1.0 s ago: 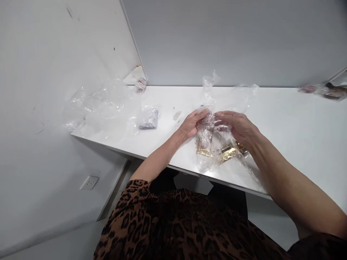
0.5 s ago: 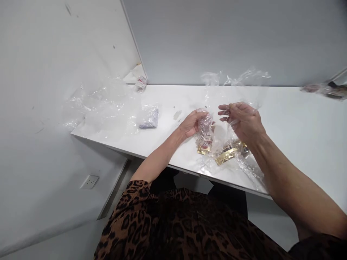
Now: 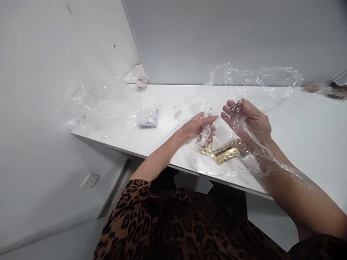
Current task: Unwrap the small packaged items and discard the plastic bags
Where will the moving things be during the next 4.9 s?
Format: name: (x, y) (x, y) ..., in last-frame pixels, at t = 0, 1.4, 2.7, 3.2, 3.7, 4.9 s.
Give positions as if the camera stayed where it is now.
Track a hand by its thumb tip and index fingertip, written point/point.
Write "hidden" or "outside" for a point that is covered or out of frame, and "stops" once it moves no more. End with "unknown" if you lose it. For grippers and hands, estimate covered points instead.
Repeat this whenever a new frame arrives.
clear plastic wrap sheet: (244, 119) (247, 105) (238, 92) (57, 72) hidden hidden
brown and pink clear snack packets: (244, 147) (244, 147) (244, 147) (244, 147) (244, 147) (246, 159)
left hand: (216, 116)/(213, 113) (202, 122)/(197, 107) (211, 99)/(209, 99) (66, 79)/(60, 72) unknown
right hand: (239, 101)/(240, 103) (262, 97)/(265, 100) (278, 97)/(271, 97) unknown

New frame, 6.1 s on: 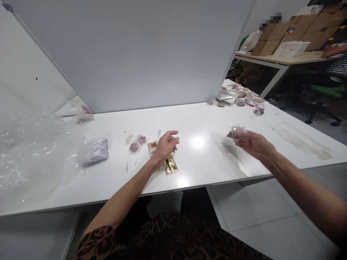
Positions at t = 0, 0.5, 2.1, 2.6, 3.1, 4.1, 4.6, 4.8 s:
pair of gold foil sachets: (165, 160) (165, 160) (173, 152) (219, 140) (231, 92) (225, 94) stops
brown and pink clear snack packets: (237, 134) (227, 105) hidden hidden hidden hidden hidden hidden
round red wrapped snack: (134, 147) (134, 147) (134, 147) (134, 147) (134, 147) (135, 149) (143, 147) (156, 143)
round red wrapped snack: (142, 139) (142, 139) (142, 139) (142, 139) (142, 139) (144, 141) (160, 140) (164, 141)
left hand: (180, 138)/(179, 134) (167, 135)/(167, 131) (171, 144)/(173, 146) (183, 145)/(182, 139) (176, 144)/(178, 141) (138, 148)/(134, 149) (147, 148)/(141, 145) (159, 143)/(154, 140)
right hand: (231, 132)/(231, 130) (215, 101)/(221, 105) (172, 147)/(181, 133) (217, 139)/(217, 143) (222, 93)/(227, 95) (140, 145)/(140, 139) (154, 142)/(162, 142) (161, 142)/(165, 141)

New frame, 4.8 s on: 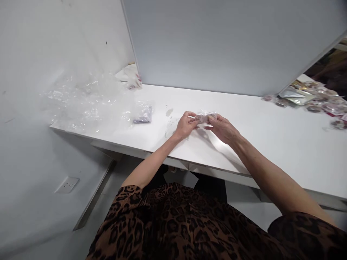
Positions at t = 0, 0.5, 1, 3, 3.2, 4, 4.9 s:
round red wrapped snack: (200, 118) (280, 135) (290, 98) hidden hidden hidden hidden
round red wrapped snack: (209, 118) (288, 134) (296, 97) hidden hidden hidden hidden
heap of clear plastic bags: (84, 103) (84, 103) (84, 103) (84, 103) (84, 103) (107, 118) (109, 110)
left hand: (200, 121)/(195, 117) (216, 125)/(214, 122) (212, 124)/(210, 123) unknown
right hand: (209, 117)/(208, 119) (280, 133)/(284, 132) (282, 93)/(290, 92) unknown

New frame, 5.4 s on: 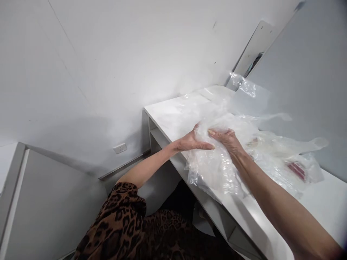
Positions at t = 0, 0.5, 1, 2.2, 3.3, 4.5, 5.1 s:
heap of clear plastic bags: (220, 144) (204, 72) (204, 88) stops
red and white small boxes: (298, 170) (298, 170) (298, 170) (298, 170) outside outside outside
translucent plastic carrier bag: (297, 159) (297, 159) (297, 159) (316, 236) (343, 233) outside (269, 227)
left hand: (215, 145)/(214, 124) (196, 79)/(185, 72) (219, 119)/(226, 110) (307, 230)/(312, 230) (345, 228)/(336, 226) (325, 246)/(288, 227) (240, 188)/(224, 177)

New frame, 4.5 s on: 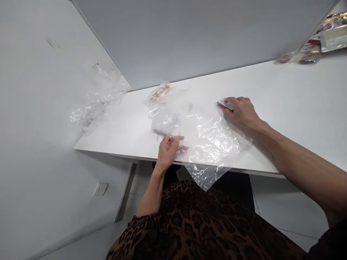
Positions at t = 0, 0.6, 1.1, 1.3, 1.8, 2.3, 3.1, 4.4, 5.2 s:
purple sachets: (166, 123) (166, 123) (166, 123) (166, 123) (192, 119) (192, 119) (181, 128) (181, 131) (178, 128)
crinkled clear plastic film: (167, 119) (167, 119) (167, 119) (167, 119) (193, 114) (187, 114) (166, 126) (181, 145) (183, 147)
red and white small boxes: (226, 106) (216, 113) stops
translucent plastic carrier bag: (209, 144) (151, 157) (115, 139) (101, 141) stops
left hand: (182, 137)/(177, 141) (126, 153)/(123, 153) (111, 143)/(106, 146) (127, 147)/(107, 146) (181, 131)/(181, 133) (180, 116)/(182, 115) (154, 134)/(148, 129) (163, 120)/(164, 126) unknown
right hand: (221, 109)/(220, 103) (209, 117)/(211, 120) (206, 118)/(205, 117) (180, 126)/(177, 114) (202, 99)/(203, 96) (190, 106)/(188, 101) (178, 122)/(179, 120) (196, 100)/(198, 104) (180, 135)/(177, 121)

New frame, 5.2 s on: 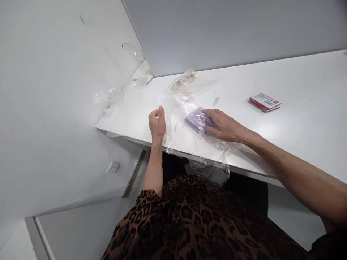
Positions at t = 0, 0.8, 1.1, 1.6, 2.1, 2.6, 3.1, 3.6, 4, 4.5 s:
purple sachets: (200, 121) (198, 116) (205, 117) (198, 118) (222, 109) (217, 106) (221, 107) (223, 106) (244, 93) (253, 89)
crinkled clear plastic film: (203, 140) (204, 142) (203, 142) (193, 139) (196, 132) (193, 132) (189, 132) (184, 132) (184, 132) (193, 141)
right hand: (201, 128)/(199, 112) (199, 127)/(201, 106) (217, 110)/(217, 106) (199, 128)/(199, 116) (237, 101)/(237, 96) (220, 114)/(220, 98) (231, 100)/(235, 91) (224, 106)/(228, 98) (232, 105)/(236, 100) (196, 131)/(203, 136)

